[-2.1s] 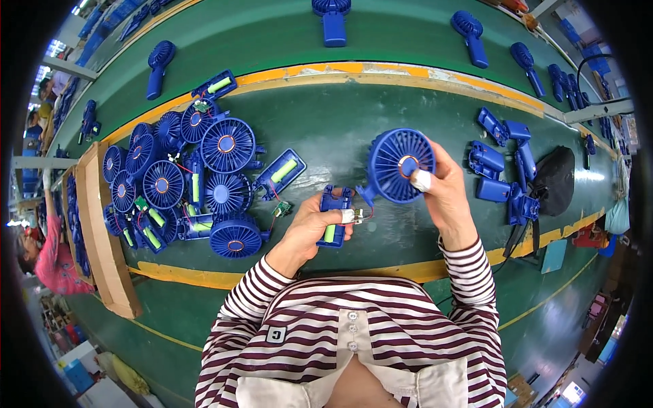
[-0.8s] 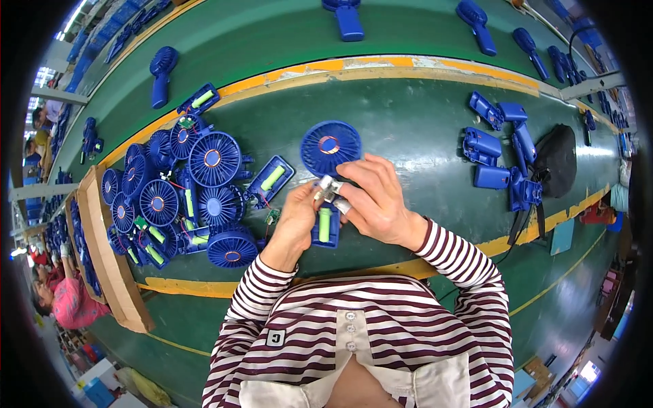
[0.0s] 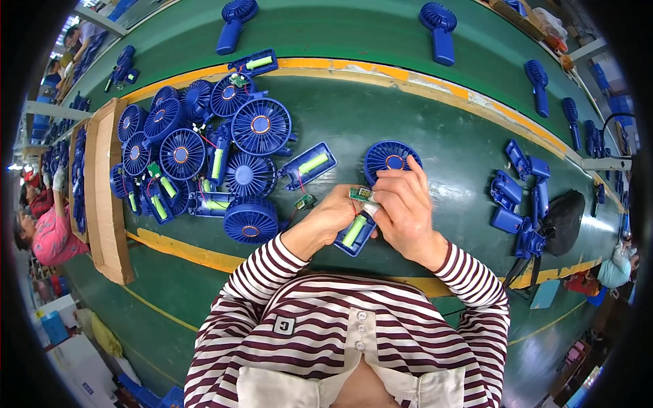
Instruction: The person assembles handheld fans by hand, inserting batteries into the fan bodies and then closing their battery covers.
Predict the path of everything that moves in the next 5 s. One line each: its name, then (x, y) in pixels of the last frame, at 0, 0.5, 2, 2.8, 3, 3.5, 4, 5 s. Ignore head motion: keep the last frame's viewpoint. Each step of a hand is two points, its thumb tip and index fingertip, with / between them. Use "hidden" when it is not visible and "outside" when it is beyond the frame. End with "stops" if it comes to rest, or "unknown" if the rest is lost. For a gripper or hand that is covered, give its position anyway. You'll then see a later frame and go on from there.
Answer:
blue handheld fan: (384, 178) (376, 167) (381, 173) (382, 177) (383, 179) (380, 176) (357, 162) (368, 179)
left hand: (373, 198)/(380, 206) (371, 182)/(383, 182) (372, 180)/(383, 189) (380, 207)/(386, 204) (380, 204)/(385, 203) (380, 197)/(386, 196) (372, 190)/(376, 176) (371, 200)/(378, 201)
right hand: (379, 206)/(379, 197) (382, 217)/(383, 212) (403, 208)/(395, 196) (398, 217)/(396, 206) (399, 213)/(400, 208) (400, 206)/(401, 201) (379, 201)/(385, 179) (504, 156)/(506, 131)

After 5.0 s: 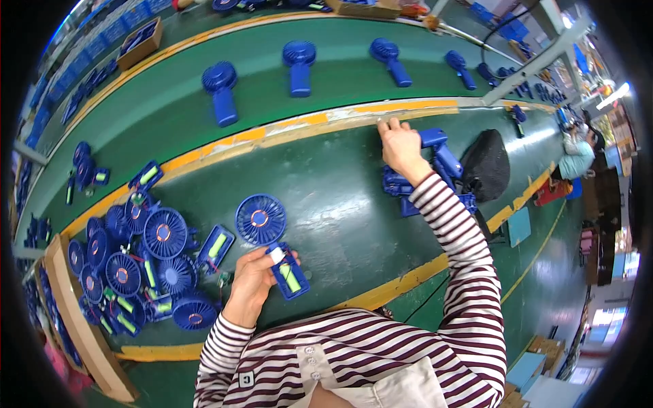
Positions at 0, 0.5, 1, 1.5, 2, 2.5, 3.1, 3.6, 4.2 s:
blue handheld fan: (267, 235) (250, 240) (236, 245) (240, 244) (240, 242) (225, 237) (233, 234) (242, 230) (251, 232)
blue battery cover: (398, 138) (321, 226) (304, 265) (293, 269) (290, 268) (278, 257) (277, 258) (277, 257) (279, 263)
left hand: (277, 251)/(286, 248) (286, 254)/(292, 248) (274, 242)/(293, 245) (291, 250)/(299, 244) (290, 248)/(298, 243) (271, 246)/(279, 229) (272, 249)/(278, 233) (263, 249)/(274, 233) (268, 243)/(279, 240)
right hand: (389, 145)/(381, 123) (342, 238)/(344, 209) (323, 283)/(322, 244) (308, 286)/(307, 253) (306, 284)/(306, 253) (287, 271)/(292, 254) (282, 269)/(286, 260) (282, 283)/(288, 267) (289, 273)/(289, 275)

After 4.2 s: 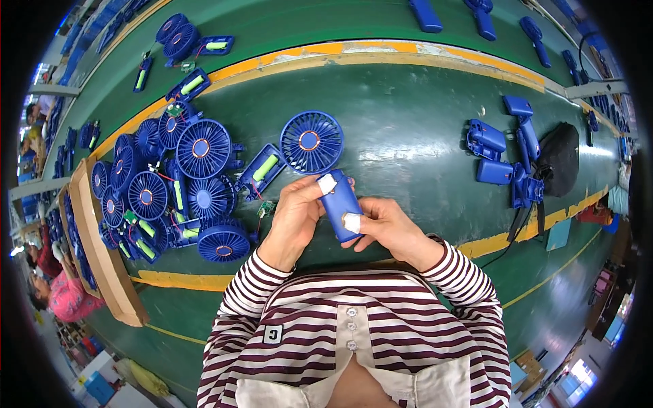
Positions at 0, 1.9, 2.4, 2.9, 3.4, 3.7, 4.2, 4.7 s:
blue handheld fan: (321, 163) (319, 116) outside stops
blue battery cover: (341, 206) (367, 146) (419, 12) (417, 18) stops
blue handheld fan: (190, 44) (190, 44) (190, 44) (190, 44) (252, 2) (236, 22) (324, 128) (340, 133)
left hand: (327, 177)/(340, 176) (337, 191)/(343, 163) (336, 199)/(344, 177) (353, 194)/(357, 175) (354, 199)/(360, 180) (338, 183)/(344, 161) (326, 173)/(336, 163) (301, 175)/(336, 178)
right hand: (344, 218)/(342, 219) (377, 167)/(380, 135) (389, 37)/(405, 15) (363, 55)/(378, 31) (320, 33)/(325, 4) (324, 84)/(338, 49) (348, 145)/(378, 107) (363, 120)/(387, 82)

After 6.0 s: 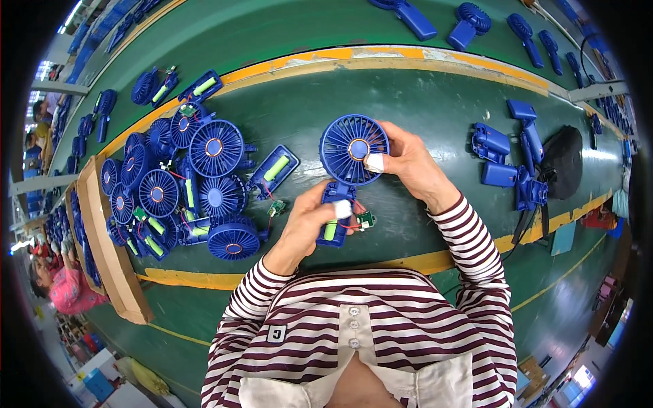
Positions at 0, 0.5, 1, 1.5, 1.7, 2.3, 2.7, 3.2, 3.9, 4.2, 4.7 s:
blue handheld fan: (349, 169) (343, 155) (332, 158) (340, 158) (343, 156) (345, 151) (347, 160) (327, 165) (315, 168) (316, 168) (327, 167)
left hand: (348, 203)/(354, 188) (335, 174)/(342, 180) (336, 178)/(347, 178) (321, 181)/(331, 172) (307, 173)/(321, 170) (333, 169)/(345, 167) (338, 173)/(351, 176) (333, 168)/(359, 167) (338, 169)/(357, 170) (339, 169)/(355, 174) (349, 184)/(357, 184)
right hand: (366, 159)/(360, 125) (363, 154)/(370, 119) (352, 185)/(349, 167) (346, 202)/(345, 186) (350, 212)/(348, 199) (359, 208)/(357, 198) (369, 199)/(364, 189) (377, 177)/(366, 170) (375, 182)/(367, 173) (378, 185)/(367, 174) (376, 201)/(367, 186)

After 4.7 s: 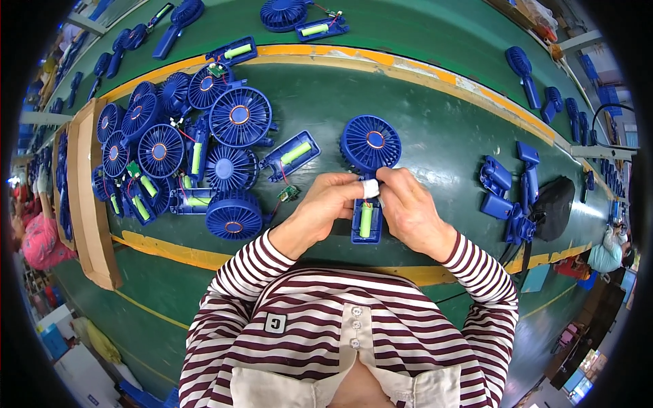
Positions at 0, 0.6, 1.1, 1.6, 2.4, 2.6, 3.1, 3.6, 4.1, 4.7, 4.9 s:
blue handheld fan: (369, 163) (394, 160) (407, 159) (376, 141) (413, 145) (437, 163) (405, 173) (407, 179) (381, 168) (359, 162) (353, 164)
blue battery cover: (497, 171) (497, 171) (497, 171) (497, 171) (497, 171) (497, 171) (491, 170) (492, 166) (425, 199) (358, 204) (364, 203)
left hand: (366, 185)/(372, 187) (368, 191)/(374, 192) (370, 181)/(375, 178) (351, 163)/(357, 152) (360, 167)/(359, 153) (361, 173)/(362, 162) (347, 168)/(353, 168) (351, 186)/(358, 184) (361, 183)/(365, 181) (343, 161)/(362, 169) (346, 164)/(366, 173)
right hand: (388, 207)/(384, 190) (390, 201)/(391, 197) (387, 192)/(390, 185) (356, 194)/(370, 171) (371, 178)/(386, 157) (383, 186)/(392, 165) (486, 179)/(489, 161) (491, 182)/(494, 157) (414, 218)/(436, 180) (360, 226)/(373, 189) (364, 221)/(380, 189)

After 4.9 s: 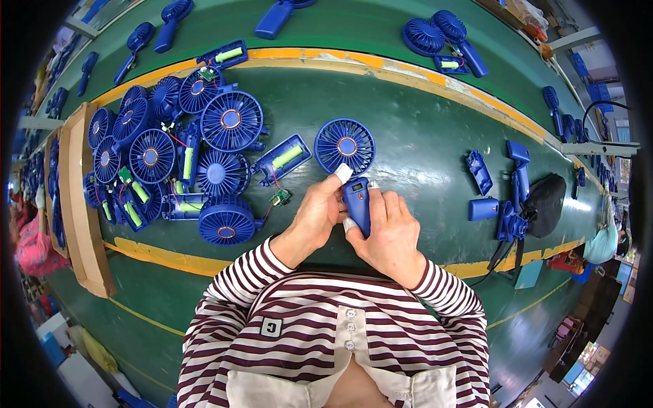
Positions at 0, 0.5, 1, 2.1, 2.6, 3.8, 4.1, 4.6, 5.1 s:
blue handheld fan: (348, 166) (349, 165) (346, 158) (404, 92) (471, 43) stops
blue battery cover: (357, 205) (357, 204) (363, 200) (431, 130) (484, 60) stops
blue handheld fan: (432, 45) (432, 45) (432, 45) (432, 45) (432, 45) (467, 192) (471, 203) (505, 185) (426, 171)
left hand: (339, 167)/(358, 175) (347, 171)/(360, 179) (353, 182)/(360, 172) (349, 188)/(345, 160) (339, 181)/(342, 164) (360, 162)/(375, 140) (407, 165)/(440, 156) (412, 173)/(416, 164) (369, 178)/(371, 174)
right hand: (357, 223)/(373, 191) (356, 221)/(372, 192) (354, 217)/(375, 190) (403, 139)/(410, 119) (444, 41)/(469, 36) (491, 206)/(462, 185) (486, 228)/(480, 206) (524, 202)/(525, 184) (463, 150)/(459, 128)

